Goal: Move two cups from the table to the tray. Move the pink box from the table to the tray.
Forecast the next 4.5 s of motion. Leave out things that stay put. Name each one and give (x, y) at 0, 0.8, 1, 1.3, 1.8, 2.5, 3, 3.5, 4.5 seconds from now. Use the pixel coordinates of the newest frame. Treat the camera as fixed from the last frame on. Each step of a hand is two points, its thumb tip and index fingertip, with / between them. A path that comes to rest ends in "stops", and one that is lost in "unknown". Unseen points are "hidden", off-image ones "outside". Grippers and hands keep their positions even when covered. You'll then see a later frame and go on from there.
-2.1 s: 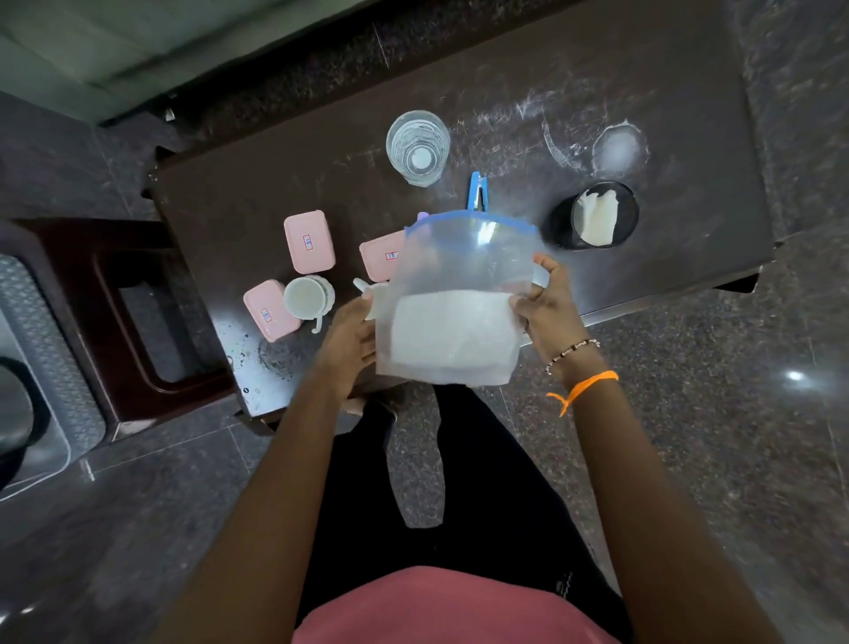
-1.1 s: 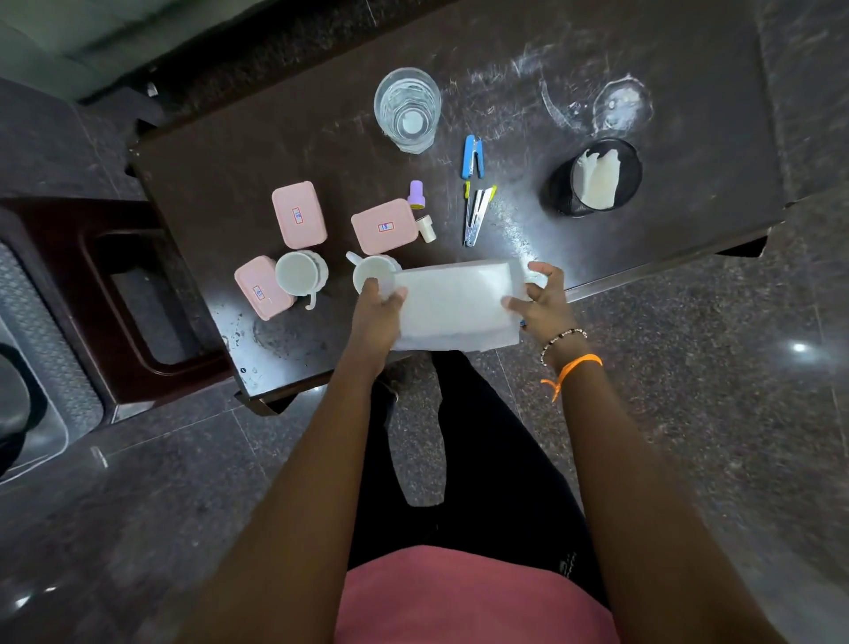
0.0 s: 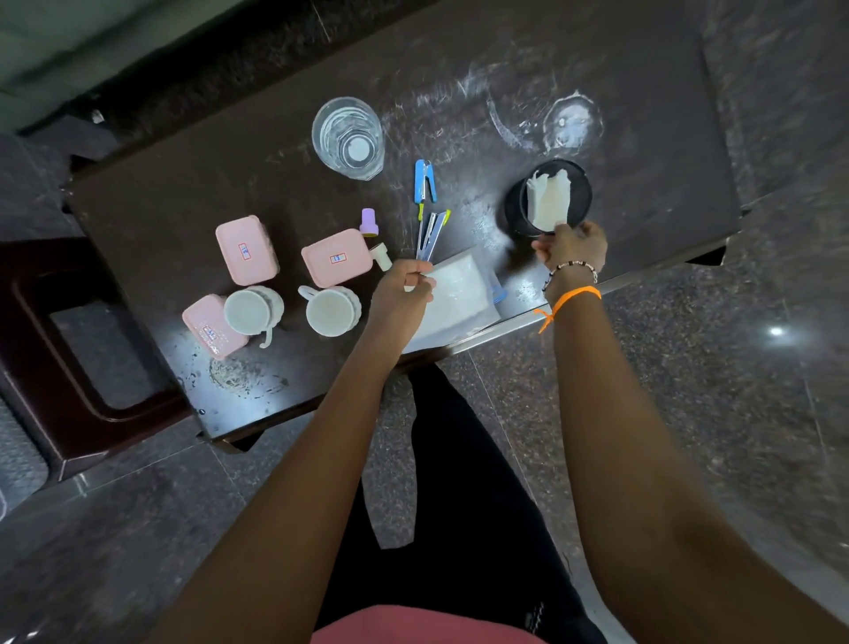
black mesh pen holder with tissue: (548, 200) (414, 102) stops
white cup: (252, 311) (252, 311) (252, 311) (252, 311) (252, 311) (246, 311) (57, 421) outside outside
white cup: (332, 312) (332, 312) (332, 312) (332, 312) (332, 312) (320, 318) (78, 378) outside outside
left hand: (426, 282)/(432, 272) (362, 251)/(366, 239) (362, 251)/(366, 237) (348, 263)/(356, 251) (270, 365)/(271, 356) (243, 351)/(257, 346) (77, 475)/(85, 458) outside (12, 457)/(28, 453)
right hand: (561, 229)/(571, 223) (439, 121)/(431, 125) (440, 134)/(430, 131) (440, 146)/(444, 136) (344, 323)/(341, 323) (318, 341)/(328, 340) (91, 414)/(113, 392) outside (60, 396)/(60, 397)

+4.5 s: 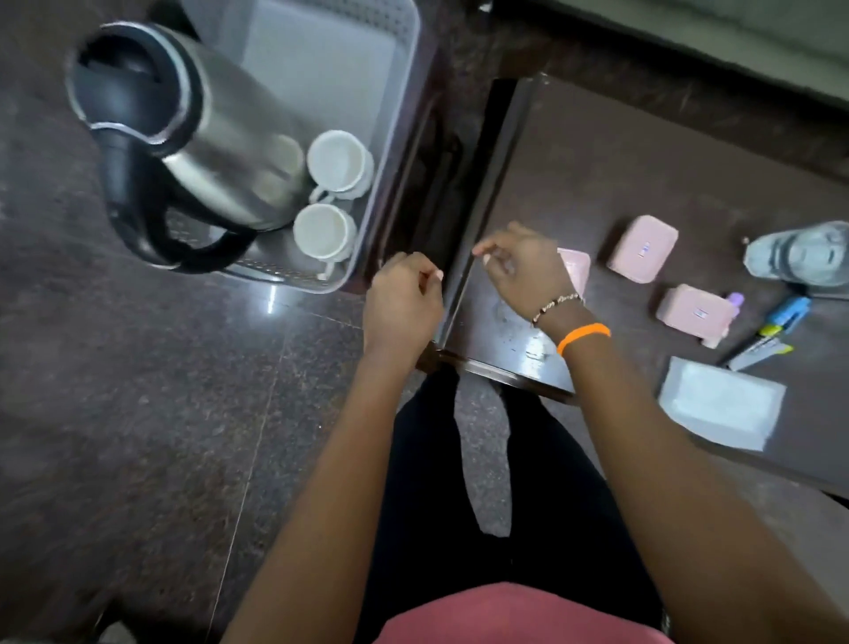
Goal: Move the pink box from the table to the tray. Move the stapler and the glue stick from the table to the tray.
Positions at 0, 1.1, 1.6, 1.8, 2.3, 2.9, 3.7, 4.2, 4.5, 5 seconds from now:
pink lidded box: (573, 271) (553, 286) (429, 195) (352, 109) (342, 103) hidden hidden hidden hidden hidden
pink lidded box: (643, 248) (618, 260) (506, 196) (421, 129) (363, 71) (343, 81) stops
pink lidded box: (696, 312) (696, 312) (696, 312) (696, 312) (696, 312) (696, 312) (696, 312) (699, 313) (687, 321) (642, 290)
yellow-tipped metal stapler: (759, 349) (759, 349) (759, 349) (759, 349) (759, 349) (759, 349) (759, 349) (763, 340) (754, 339) (698, 312)
left hand: (436, 274)/(437, 278) (533, 303)/(535, 298) (400, 234)/(397, 194) (312, 146)/(312, 109) (316, 101)/(321, 96) (301, 100)/(314, 76) (645, 301)/(657, 299) (684, 302)/(697, 279) (673, 298)/(672, 286) (607, 293)/(610, 285)
right hand: (496, 255)/(479, 252) (628, 283)/(642, 278) (524, 234)/(532, 207) (444, 165)/(443, 136) (386, 110)/(387, 91) (379, 123)/(369, 105) (677, 333)/(668, 321) (743, 344)/(763, 344) (741, 349)/(766, 348) (681, 316)/(710, 315)

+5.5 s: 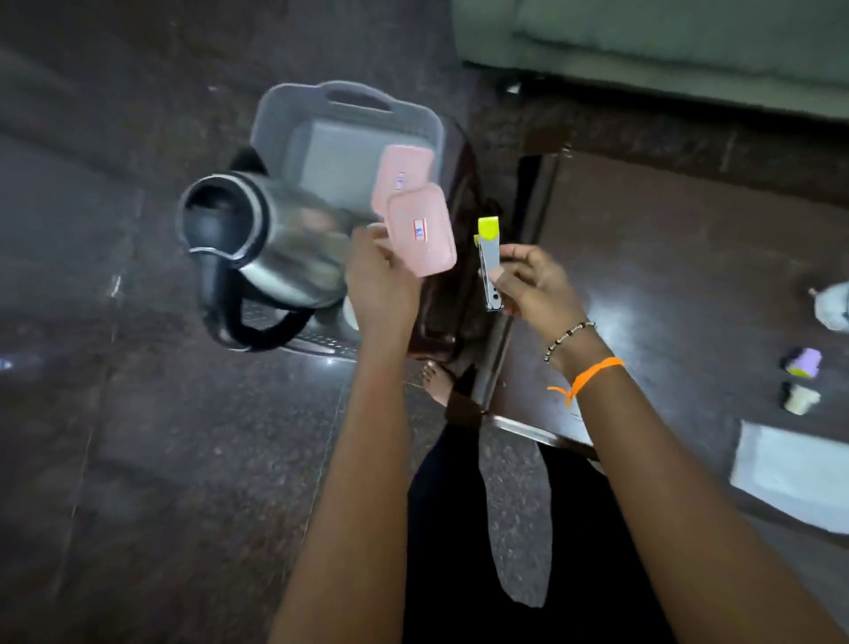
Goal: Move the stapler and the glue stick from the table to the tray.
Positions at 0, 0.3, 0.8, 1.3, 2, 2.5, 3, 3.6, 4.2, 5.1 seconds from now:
pink lidded box: (422, 230) (351, 119) (366, 166) (357, 167) (357, 176) stops
yellow-tipped metal stapler: (490, 262) (432, 218) (395, 107) (377, 138) stops
small purple glue stick: (804, 363) (804, 363) (804, 363) (804, 363) (804, 363) (804, 363) (792, 366) (726, 349) (433, 195) (418, 140)
small white-capped bottle: (800, 398) (800, 398) (800, 398) (800, 398) (800, 398) hidden hidden (662, 337) (376, 181) (310, 175)
left hand: (394, 258)/(385, 234) (315, 133)/(306, 79) (341, 171)/(321, 139) (363, 188)/(372, 177) (520, 274)/(536, 254) (737, 382)/(760, 369) (784, 393)/(802, 388) (675, 356)/(684, 347) (367, 197)/(387, 172) (374, 157)/(390, 136)
right hand: (491, 273)/(493, 257) (421, 227)/(435, 206) (403, 132)/(401, 106) (398, 136)/(386, 131) (574, 270)/(558, 254) (831, 414)/(811, 389) (803, 371)/(791, 351) (716, 353)/(720, 341) (425, 207)/(423, 187) (442, 155)/(435, 145)

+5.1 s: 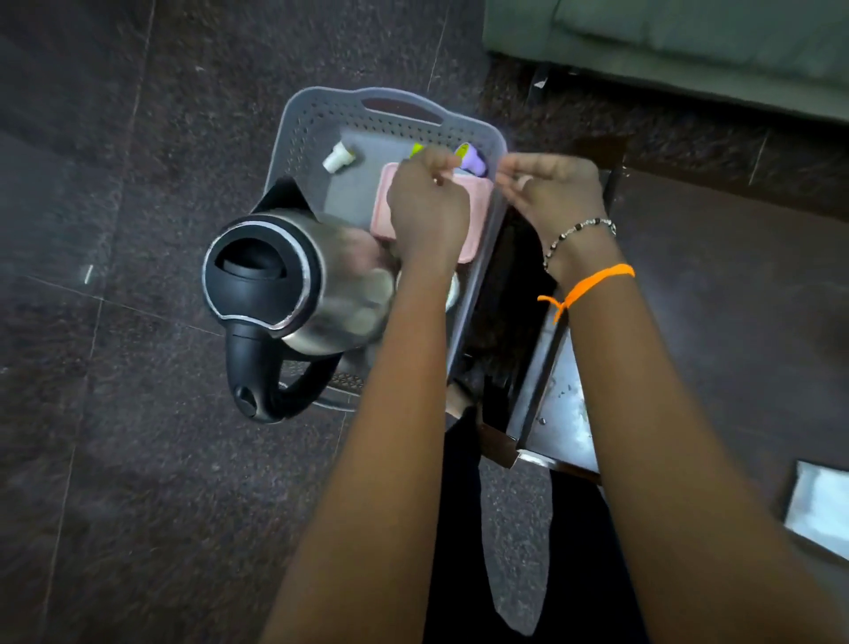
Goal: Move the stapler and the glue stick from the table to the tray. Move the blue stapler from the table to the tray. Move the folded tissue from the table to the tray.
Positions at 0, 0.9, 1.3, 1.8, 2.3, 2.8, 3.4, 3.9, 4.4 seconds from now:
clear zip bag of white tissues: (821, 507) (821, 507) (821, 507) (821, 507) (821, 507) (821, 507) (821, 507) outside (791, 482)
blue stapler: outside outside outside (753, 355) (433, 192) (346, 186) (363, 192) stops
left hand: (437, 190)/(453, 163) outside (838, 432)/outside (688, 357)/(718, 349) (420, 285)/(414, 256) (422, 285)/(417, 244) (634, 352)/(654, 341) outside (825, 492)/(783, 433)
right hand: (514, 187)/(502, 172) outside outside (761, 378)/(751, 366) (453, 196)/(446, 181) (367, 169)/(354, 171) (663, 333)/(661, 317) outside (833, 483)/(833, 469)

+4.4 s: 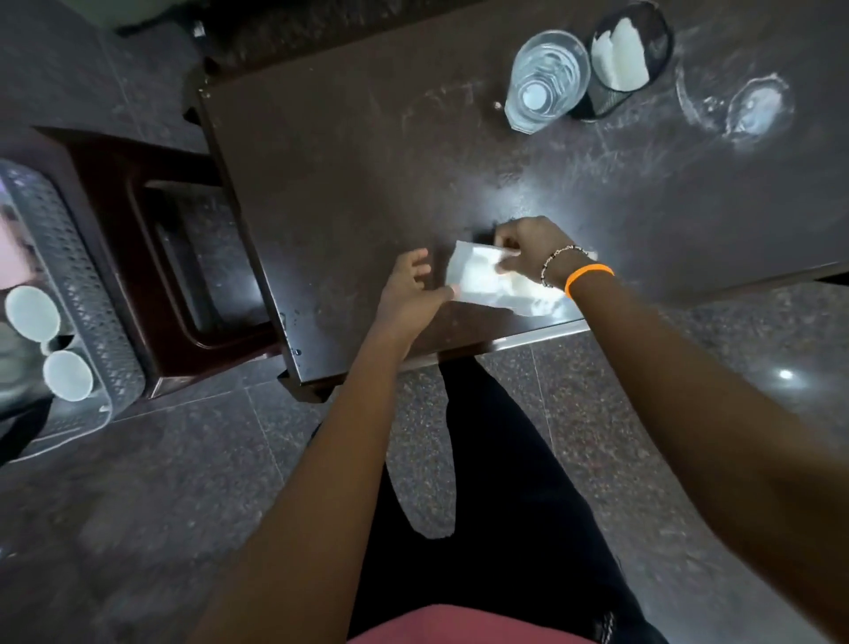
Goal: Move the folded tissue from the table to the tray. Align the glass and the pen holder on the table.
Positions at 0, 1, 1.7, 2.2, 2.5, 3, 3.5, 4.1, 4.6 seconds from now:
clear zip bag of white tissues: (511, 280) (97, 289) outside outside outside outside hidden hidden hidden
black mesh pen holder with tissue: (625, 56) (625, 56) (625, 56) (625, 56) (625, 56) (625, 56) (625, 56) (608, 58) (562, 86)
clear drinking glass: (547, 81) (547, 81) (547, 81) (547, 81) (547, 81) (547, 81) (547, 81) (525, 86) (482, 114)
left hand: (457, 286)/(426, 253) (40, 323)/(29, 319) outside outside outside (165, 299)/(161, 293) (512, 165)/(521, 157) (537, 120)/(537, 102) (499, 137)/(487, 117)
right hand: (500, 267)/(501, 255) (171, 263)/(134, 247) outside outside outside (236, 259)/(232, 250) (627, 160)/(611, 153) (659, 63)/(650, 5) (613, 97)/(603, 35)

